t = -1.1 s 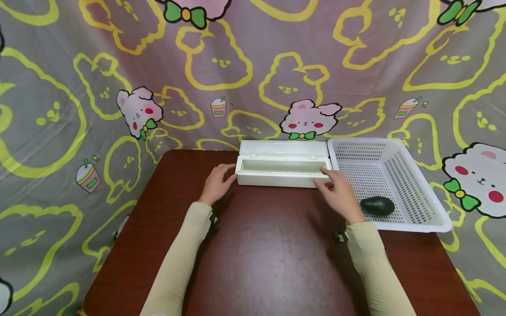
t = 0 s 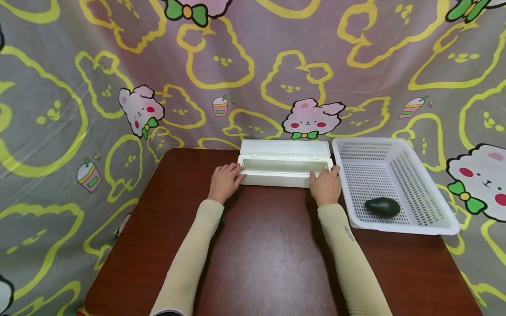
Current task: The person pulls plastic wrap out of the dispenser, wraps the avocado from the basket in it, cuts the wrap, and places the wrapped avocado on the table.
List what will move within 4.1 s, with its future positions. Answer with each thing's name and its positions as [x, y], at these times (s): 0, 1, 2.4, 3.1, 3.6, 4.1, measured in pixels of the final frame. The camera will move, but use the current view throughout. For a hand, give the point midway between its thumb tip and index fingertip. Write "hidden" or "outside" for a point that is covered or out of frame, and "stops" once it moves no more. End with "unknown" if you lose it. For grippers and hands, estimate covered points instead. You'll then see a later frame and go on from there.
clear plastic wrap sheet: [283, 173] [278, 170] [276, 166] [277, 165] [277, 160] [278, 156]
left hand: [244, 172] [239, 169] [240, 159] [239, 154] [237, 147] [235, 143]
right hand: [320, 173] [319, 171] [318, 162] [319, 157] [321, 151] [323, 146]

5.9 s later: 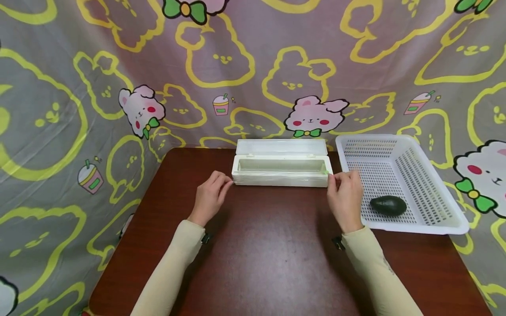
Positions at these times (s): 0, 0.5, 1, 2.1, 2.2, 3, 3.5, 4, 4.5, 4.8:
clear plastic wrap sheet: [281, 175] [281, 189] [280, 193] [279, 193] [279, 193] [279, 186] [280, 184] [282, 180] [281, 171] [280, 168]
left hand: [231, 183] [234, 202] [236, 211] [234, 186] [234, 183] [243, 176] [242, 173] [243, 169] [243, 160] [243, 154]
right hand: [333, 178] [329, 202] [328, 210] [322, 185] [320, 183] [315, 173] [318, 171] [318, 170] [318, 160] [319, 156]

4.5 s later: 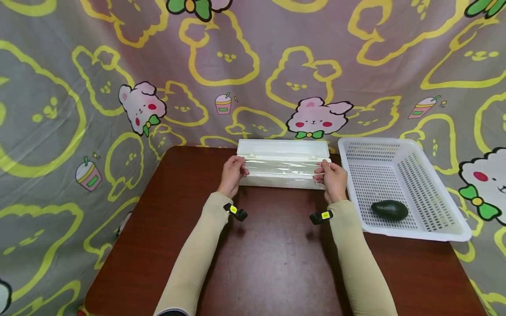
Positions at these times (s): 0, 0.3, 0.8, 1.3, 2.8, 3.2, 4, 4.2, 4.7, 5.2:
clear plastic wrap sheet: [282, 172] [282, 169] [284, 163] [286, 159] [281, 219] [280, 216] [279, 217] [280, 216] [280, 216] [280, 211]
left hand: [245, 160] [244, 155] [245, 146] [243, 139] [236, 215] [236, 222] [234, 226] [233, 214] [241, 182] [247, 179]
right hand: [320, 163] [321, 158] [324, 149] [328, 142] [319, 226] [318, 237] [321, 228] [322, 215] [324, 189] [318, 186]

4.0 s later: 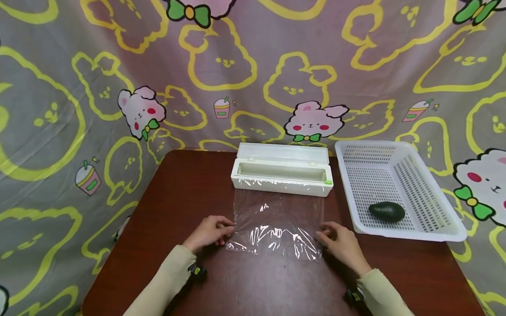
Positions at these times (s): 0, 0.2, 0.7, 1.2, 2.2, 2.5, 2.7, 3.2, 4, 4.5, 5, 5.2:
clear plastic wrap sheet: [277, 219] [278, 218] [278, 218] [279, 213] [279, 209] [280, 205] [279, 203] [280, 195] [282, 178] [284, 176] [284, 178] [284, 182]
left hand: [233, 228] [232, 216] [240, 185] [245, 182] [243, 178] [245, 176] [245, 175] [246, 168] [247, 155] [247, 151] [247, 153] [247, 158]
right hand: [319, 230] [320, 217] [321, 191] [316, 188] [320, 179] [320, 176] [320, 175] [321, 171] [323, 160] [326, 156] [327, 158] [326, 161]

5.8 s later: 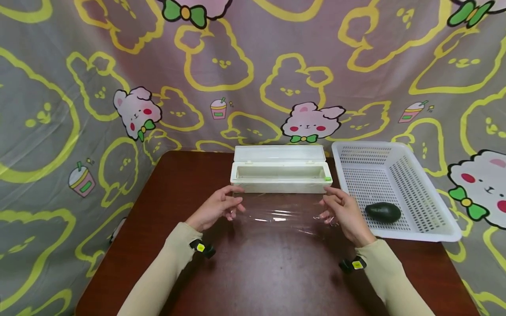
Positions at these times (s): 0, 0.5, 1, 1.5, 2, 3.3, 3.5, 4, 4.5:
clear plastic wrap sheet: [281, 212] [282, 230] [283, 232] [282, 230] [280, 225] stops
left hand: [243, 196] [244, 223] [243, 234] [239, 236] [235, 194] [244, 172] [244, 172] [231, 176] [241, 186]
right hand: [324, 192] [318, 211] [322, 224] [325, 226] [315, 214] [307, 189] [308, 188] [316, 189] [314, 187]

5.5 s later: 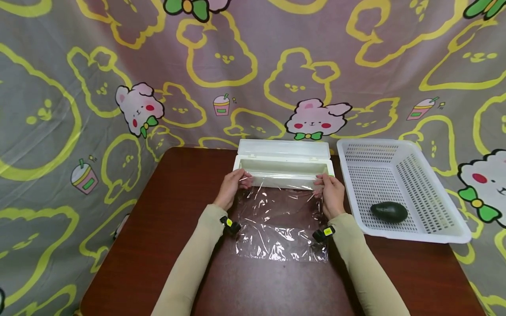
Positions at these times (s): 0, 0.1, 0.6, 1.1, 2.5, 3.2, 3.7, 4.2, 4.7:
clear plastic wrap sheet: [281, 215] [282, 214] [280, 204] [280, 197] [283, 222] [284, 242] [282, 240] stops
left hand: [247, 173] [247, 172] [248, 164] [249, 157] [246, 202] [247, 241] [237, 231] [247, 180] [254, 169]
right hand: [320, 175] [320, 175] [320, 172] [322, 167] [323, 197] [321, 228] [324, 226] [317, 223] [318, 219]

